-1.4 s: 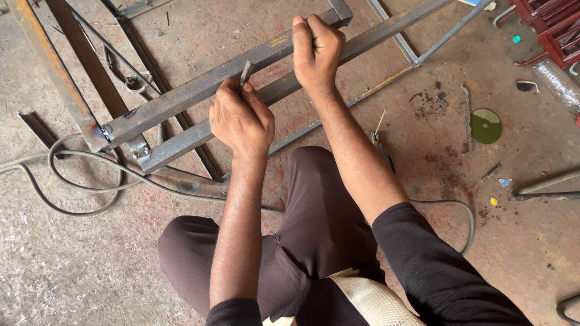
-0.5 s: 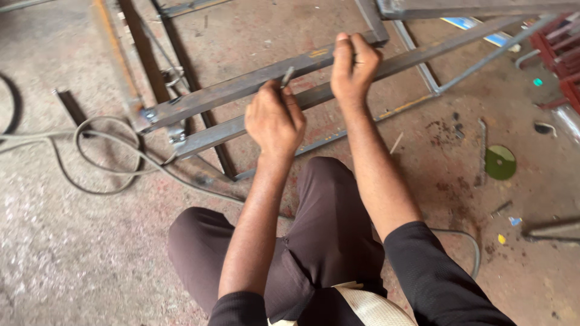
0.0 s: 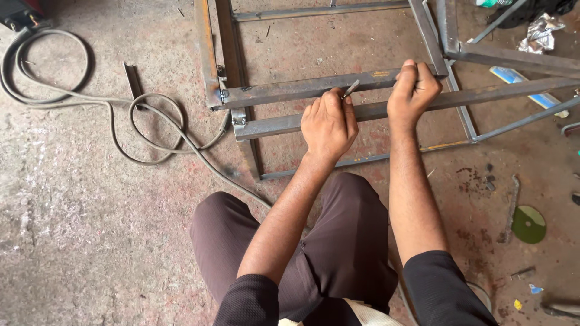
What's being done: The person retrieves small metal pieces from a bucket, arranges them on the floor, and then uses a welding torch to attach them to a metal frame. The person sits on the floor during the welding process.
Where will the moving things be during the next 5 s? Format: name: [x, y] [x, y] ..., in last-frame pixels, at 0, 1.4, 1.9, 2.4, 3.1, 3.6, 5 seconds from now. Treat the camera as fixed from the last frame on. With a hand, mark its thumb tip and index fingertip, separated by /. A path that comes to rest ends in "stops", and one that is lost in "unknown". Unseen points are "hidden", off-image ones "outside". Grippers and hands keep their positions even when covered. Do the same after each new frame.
small flat metal piece: [351, 89] [354, 89] [354, 89] [345, 79] [218, 104] [216, 102] [220, 109]
left hand: [346, 97]/[341, 93] [347, 98]/[342, 93] [349, 98]/[343, 93] [339, 88]/[333, 87] [212, 114]/[219, 118] [210, 113]/[217, 117] [216, 121]/[224, 123]
right hand: [412, 62]/[403, 81] [413, 63]/[403, 82] [416, 62]/[405, 81] [419, 58]/[409, 76] [417, 58]/[406, 79] [421, 58]/[410, 78] [439, 248]/[428, 254]

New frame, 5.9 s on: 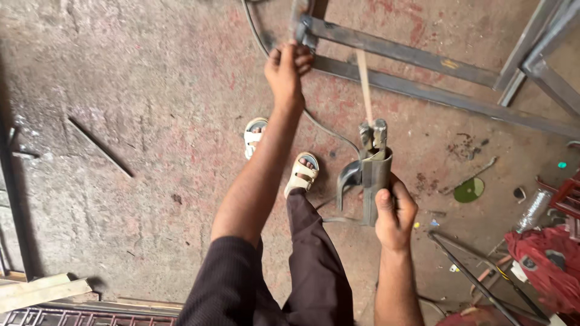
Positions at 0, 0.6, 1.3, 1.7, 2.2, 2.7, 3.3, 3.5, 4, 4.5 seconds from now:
small flat metal piece: [298, 34] [264, 84] [281, 45] [277, 50] hidden hidden [299, 39] stops
welding electrode holder with rod: [374, 174] [349, 136] [347, 134] [349, 124] [344, 125] [344, 122] [353, 133] stops
left hand: [293, 45]/[296, 49] [257, 92]/[263, 92] [275, 55]/[280, 55] [271, 60]/[275, 61] [264, 64]/[271, 61] [275, 64]/[276, 63] [293, 50]/[296, 53] stops
right hand: [382, 190]/[378, 172] [359, 141]/[349, 133] [357, 145]/[348, 134] [361, 133]/[344, 131] [354, 133]/[340, 131] [356, 134]/[343, 130] [364, 145]/[345, 144] stops

